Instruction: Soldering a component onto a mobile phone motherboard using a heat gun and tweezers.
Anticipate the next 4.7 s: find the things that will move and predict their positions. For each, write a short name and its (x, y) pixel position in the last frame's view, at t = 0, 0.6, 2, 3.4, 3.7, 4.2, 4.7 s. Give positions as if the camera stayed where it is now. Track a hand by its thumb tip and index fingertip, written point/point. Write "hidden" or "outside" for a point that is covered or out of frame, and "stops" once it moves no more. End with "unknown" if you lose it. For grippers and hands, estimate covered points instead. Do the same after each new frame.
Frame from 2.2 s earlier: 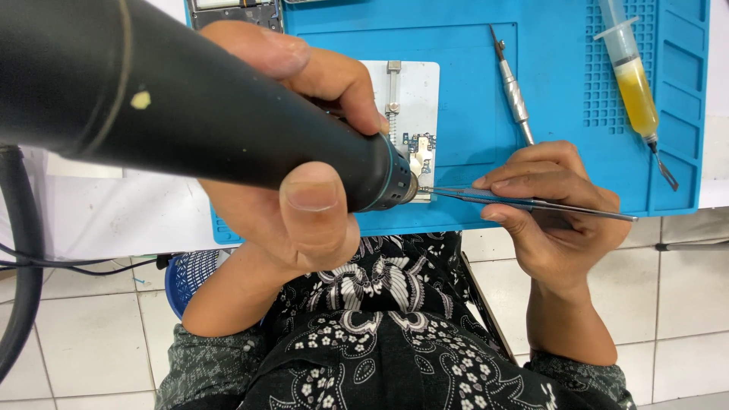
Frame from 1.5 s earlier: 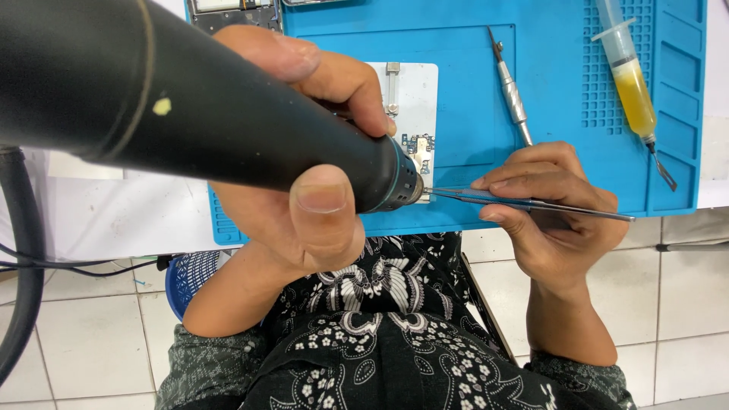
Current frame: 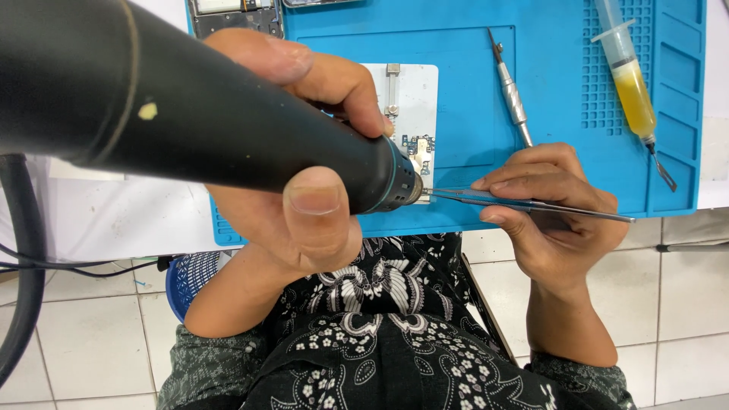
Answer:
black and teal heat gun: (205, 115) (207, 115) (190, 120) (162, 125) (158, 123) stops
left hand: (329, 178)/(297, 61) (327, 178)/(299, 60) (327, 178)/(289, 57) (306, 181)/(268, 60) (313, 177)/(260, 53) (317, 172)/(262, 49) (316, 172)/(265, 49)

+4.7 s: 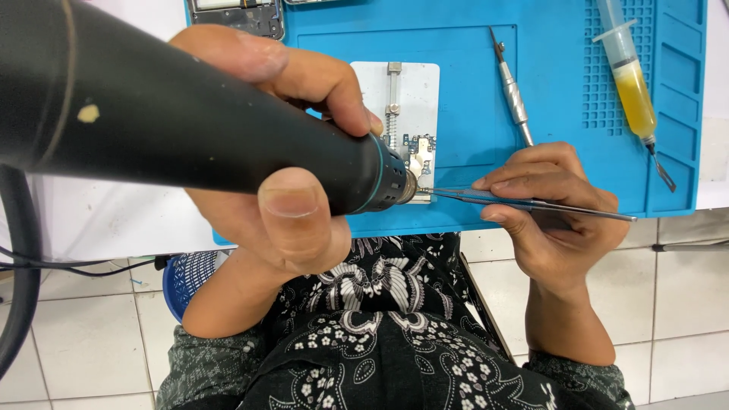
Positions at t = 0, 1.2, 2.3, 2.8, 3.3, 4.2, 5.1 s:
black and teal heat gun: (160, 117) (167, 129) (189, 144) (166, 135) (163, 130) (166, 145) (213, 140)
dark blue tweezers: (529, 204) (616, 139) (550, 90) stops
long silver tweezers: hidden hidden outside outside outside (568, 213) (546, 212)
left hand: (320, 170)/(269, 45) (307, 188)/(279, 59) (304, 201)/(287, 89) (308, 199)/(286, 78) (312, 199)/(288, 76) (320, 206)/(283, 77) (350, 196)/(312, 68)
right hand: (479, 202)/(499, 191) (608, 78)/(645, 122) outside outside outside/(705, 93) (524, 204)/(536, 198) (485, 202)/(517, 202)

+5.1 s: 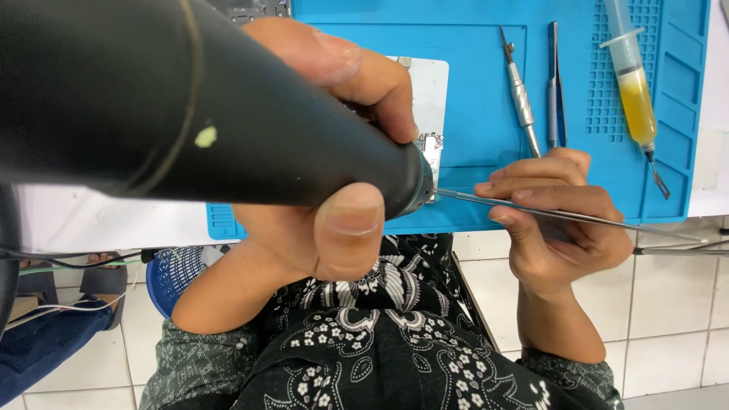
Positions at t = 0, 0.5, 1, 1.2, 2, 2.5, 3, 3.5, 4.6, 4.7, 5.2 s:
black and teal heat gun: (239, 125) (232, 123) (234, 121) (234, 121) (235, 120) (240, 120) (242, 119) (230, 108) (245, 112) (246, 113) (240, 113)
left hand: (378, 190)/(344, 54) (375, 190)/(341, 53) (371, 191)/(341, 58) (368, 188)/(338, 59) (371, 191)/(341, 62) (371, 188)/(341, 59) (368, 191)/(344, 61) (362, 185)/(332, 51) (371, 182)/(341, 56) stops

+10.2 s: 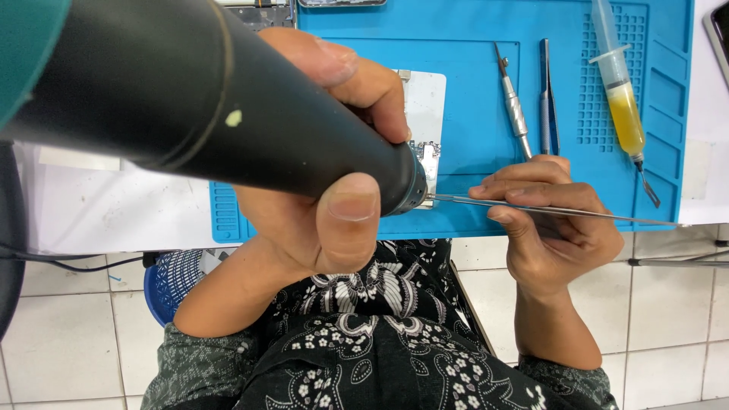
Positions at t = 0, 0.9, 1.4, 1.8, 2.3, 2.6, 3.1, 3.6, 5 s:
black and teal heat gun: (255, 114) (234, 110) (231, 109) (226, 112) (223, 114) (226, 113) (233, 109) (250, 112) (260, 116)
left hand: (372, 182)/(340, 63) (361, 176)/(329, 61) (361, 179)/(324, 57) (356, 181)/(324, 62) (356, 181)/(323, 66) (356, 181)/(323, 61) (358, 181)/(327, 64) (366, 179)/(340, 67) (377, 185)/(352, 69)

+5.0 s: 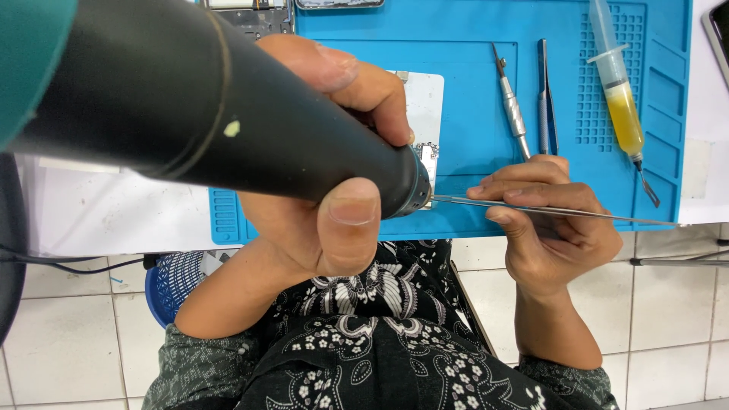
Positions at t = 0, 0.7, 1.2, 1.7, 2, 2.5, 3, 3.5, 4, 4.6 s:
black and teal heat gun: (255, 121) (260, 121) (272, 119) (265, 118) (263, 119) (264, 117) (261, 117) (269, 119) (273, 118) (264, 116)

